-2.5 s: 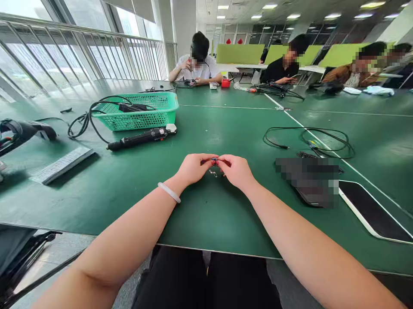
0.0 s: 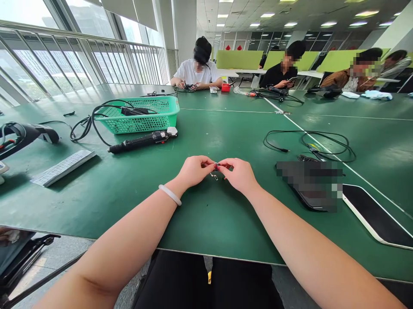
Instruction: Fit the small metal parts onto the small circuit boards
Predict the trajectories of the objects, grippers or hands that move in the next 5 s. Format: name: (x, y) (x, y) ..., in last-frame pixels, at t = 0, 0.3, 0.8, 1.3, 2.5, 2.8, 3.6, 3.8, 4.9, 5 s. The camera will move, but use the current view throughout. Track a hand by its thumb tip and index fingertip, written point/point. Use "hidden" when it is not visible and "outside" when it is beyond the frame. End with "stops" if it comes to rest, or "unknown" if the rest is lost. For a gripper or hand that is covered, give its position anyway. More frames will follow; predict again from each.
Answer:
right hand: (218, 167)/(216, 167) (219, 167)/(217, 167) (219, 166)/(216, 166) (219, 166)/(216, 165) (221, 164)/(217, 160) (222, 163)/(217, 160) (222, 163)/(217, 159) (222, 163)/(218, 160) (220, 162)/(218, 159) (220, 163)/(218, 156)

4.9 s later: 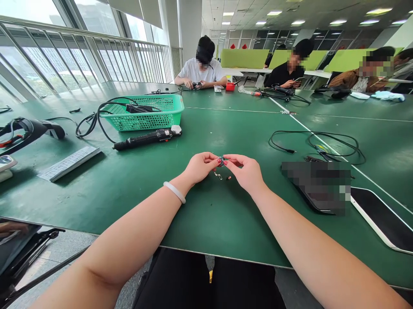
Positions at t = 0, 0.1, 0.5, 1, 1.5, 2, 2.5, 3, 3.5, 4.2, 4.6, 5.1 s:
small blue circuit board: (222, 160) (222, 161) (223, 162) (222, 162) (214, 159) (217, 162) (218, 163) (214, 158) (217, 164) (220, 170) stops
small copper-tipped metal part: (229, 177) (229, 177) (229, 177) (229, 177) (229, 177) (229, 177) (229, 177) (229, 177) (229, 178) (222, 168) stops
tiny brass metal part: (216, 174) (216, 174) (216, 174) (216, 174) (217, 174) (224, 161) (219, 161) hidden hidden hidden hidden hidden
left hand: (223, 161)/(219, 163) (223, 161)/(219, 164) (223, 162)/(221, 165) (224, 162)/(222, 164) (215, 158)/(215, 156) (216, 161)/(216, 161) (221, 163)/(220, 165) (211, 158)/(214, 159) (214, 162)/(216, 162) (220, 168)/(225, 166) stops
right hand: (225, 162)/(223, 158) (225, 162)/(223, 155) (225, 164)/(221, 161) (225, 163)/(222, 161) (218, 172)/(216, 170) (226, 162)/(223, 163) (223, 161)/(217, 164) (230, 177)/(227, 175) (231, 174)/(231, 180) (227, 169)/(223, 174) stops

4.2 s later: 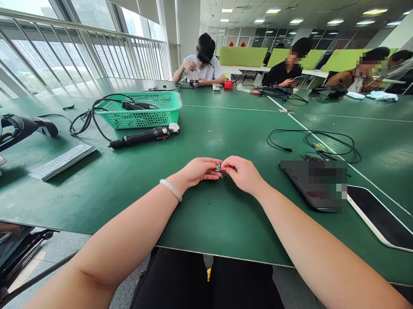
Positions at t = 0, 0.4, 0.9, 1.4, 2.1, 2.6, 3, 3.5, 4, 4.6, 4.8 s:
small blue circuit board: (218, 168) (219, 169) (219, 168) (219, 169) (219, 172) (219, 172) (220, 171) (216, 162) (212, 160) (220, 164) (221, 165)
left hand: (219, 167)/(224, 164) (220, 166)/(223, 165) (218, 168)/(224, 165) (220, 167)/(225, 168) (221, 168)/(225, 170) (221, 167)/(224, 169) (222, 166)/(224, 169) (216, 160)/(220, 160) (209, 158)/(213, 157) (217, 164)/(222, 161) (219, 164)/(223, 162)
right hand: (225, 167)/(222, 172) (224, 168)/(222, 173) (225, 168)/(223, 173) (227, 166)/(221, 171) (225, 166)/(218, 172) (225, 165)/(219, 170) (225, 165)/(221, 167) (230, 161)/(224, 164) (227, 175)/(227, 178) (223, 161)/(225, 164) (223, 161)/(225, 165)

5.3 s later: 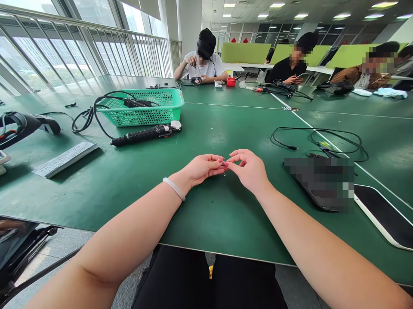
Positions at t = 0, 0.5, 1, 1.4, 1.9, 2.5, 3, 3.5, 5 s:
small silver metal clip: (225, 173) (225, 173) (225, 173) (222, 173) (226, 176) (226, 175) (222, 166) (222, 165) hidden
left hand: (222, 162)/(224, 161) (221, 162)/(224, 159) (217, 162)/(220, 158) (217, 164)/(217, 159) (219, 165)/(218, 159) (220, 167)/(219, 161) (225, 170)/(222, 165) (225, 171)/(222, 164) (220, 170)/(220, 160)
right hand: (226, 162)/(227, 164) (225, 164)/(227, 164) (226, 170)/(227, 166) (227, 170)/(224, 175) (230, 170)/(229, 175) (231, 172)/(232, 177) (227, 164)/(225, 170) (226, 165)/(226, 169) (223, 166)/(221, 164)

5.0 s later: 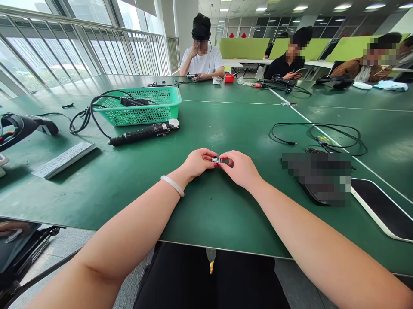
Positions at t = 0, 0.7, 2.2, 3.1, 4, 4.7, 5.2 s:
small blue circuit board: (216, 160) (217, 159) (220, 157) (220, 151) hidden (119, 175) (121, 177)
left hand: (218, 167)/(217, 157) (221, 166)/(218, 156) (223, 163)/(220, 154) (224, 156)/(220, 148) (209, 146)/(210, 142) (124, 179)/(122, 171) (122, 179)/(127, 177)
right hand: (221, 164)/(219, 161) (222, 163)/(220, 160) (224, 161)/(222, 157) (224, 154)/(221, 152) (219, 156)/(218, 152) (222, 155)/(219, 154) (224, 155)/(220, 154)

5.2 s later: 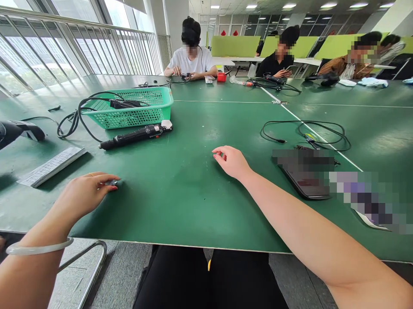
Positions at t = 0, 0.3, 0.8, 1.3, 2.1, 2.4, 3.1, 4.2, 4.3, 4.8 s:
small blue circuit board: (114, 183) (114, 183) hidden hidden (203, 155) (205, 156) (210, 156) stops
left hand: (114, 184)/(120, 182) (116, 186)/(121, 179) (145, 164)/(148, 164) (195, 143)/(199, 141) (201, 152)/(207, 148) (205, 158)/(211, 149) (215, 165)/(219, 151) (216, 162)/(220, 148) stops
right hand: (216, 156)/(213, 155) (216, 156)/(212, 155) (216, 156)/(212, 155) (222, 156)/(214, 156) (212, 165)/(209, 166) (219, 155)/(215, 159) (211, 151)/(214, 155) stops

